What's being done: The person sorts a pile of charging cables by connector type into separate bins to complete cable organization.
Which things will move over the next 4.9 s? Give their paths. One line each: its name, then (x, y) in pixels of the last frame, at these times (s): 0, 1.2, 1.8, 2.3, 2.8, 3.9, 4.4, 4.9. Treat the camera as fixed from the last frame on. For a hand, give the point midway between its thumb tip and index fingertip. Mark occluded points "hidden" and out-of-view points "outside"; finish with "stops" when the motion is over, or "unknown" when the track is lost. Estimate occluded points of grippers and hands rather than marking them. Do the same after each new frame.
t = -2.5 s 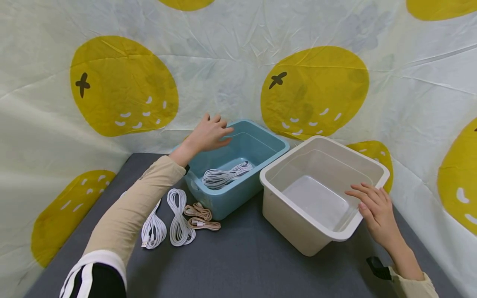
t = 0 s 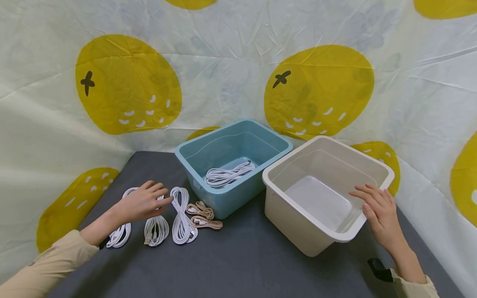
coiled white cable: (182, 215) (182, 215) (182, 216) (182, 216) (177, 218) (174, 199) (168, 192) (159, 179)
left hand: (174, 206) (185, 218) (185, 218) (185, 218) (182, 219) (180, 204) (173, 193) (162, 182)

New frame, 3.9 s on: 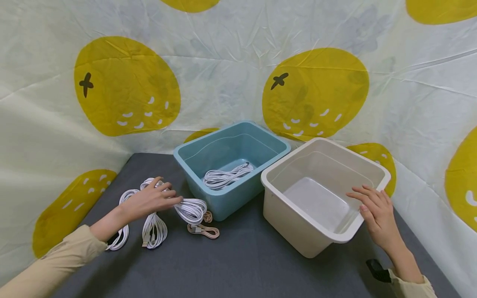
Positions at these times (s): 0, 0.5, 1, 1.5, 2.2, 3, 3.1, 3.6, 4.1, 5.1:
coiled white cable: (173, 200) (167, 193) (158, 180) (155, 160) (187, 139) (223, 126) (225, 126) (228, 123) (231, 146) (230, 175)
left hand: (179, 205) (172, 194) (161, 183) (157, 163) (194, 141) (233, 127) (235, 127) (239, 122) (242, 124) (221, 139)

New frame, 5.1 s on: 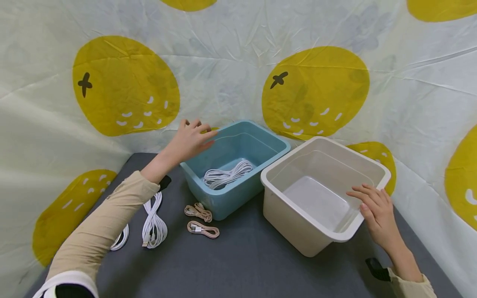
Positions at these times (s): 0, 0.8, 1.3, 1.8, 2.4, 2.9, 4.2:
coiled white cable: (154, 218) (154, 218) (154, 218) (154, 218) (154, 218) (154, 216) (161, 206)
left hand: (220, 138) (186, 163) (169, 187) (159, 200) (153, 213) (157, 220) (166, 209)

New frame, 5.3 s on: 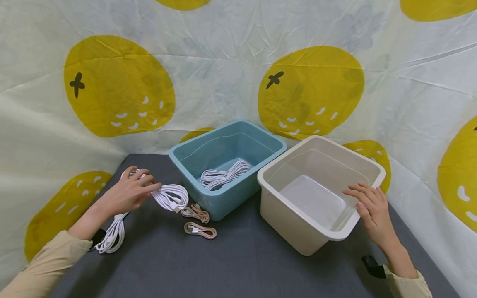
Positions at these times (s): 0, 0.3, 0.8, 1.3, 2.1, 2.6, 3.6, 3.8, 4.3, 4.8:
coiled white cable: (155, 190) (150, 181) (159, 164) (181, 152) (208, 139) (218, 139) (214, 178) stops
left hand: (158, 193) (154, 183) (161, 166) (186, 155) (214, 142) (225, 142) (228, 140) (225, 141) (206, 141) (182, 151)

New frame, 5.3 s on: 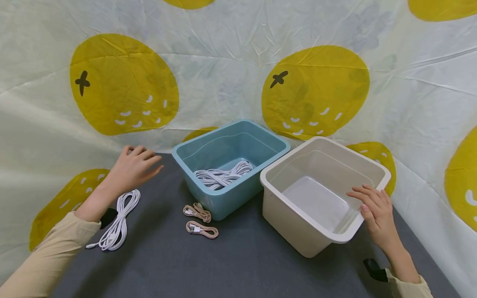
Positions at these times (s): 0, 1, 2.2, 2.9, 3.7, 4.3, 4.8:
left hand: (165, 164) (131, 186) (130, 203) (132, 202) (137, 204) stops

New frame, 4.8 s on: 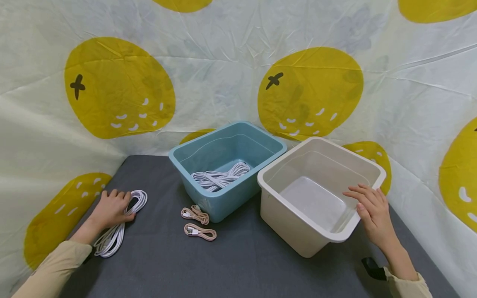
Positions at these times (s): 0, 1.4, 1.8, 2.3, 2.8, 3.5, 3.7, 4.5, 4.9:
coiled white cable: (120, 223) (124, 208) (127, 200) (135, 184) (151, 171) (177, 153) (185, 149) (211, 136) (219, 139)
left hand: (134, 206) (141, 190) (144, 184) (151, 172) (168, 161) (193, 143) (202, 141) (228, 127) (235, 130)

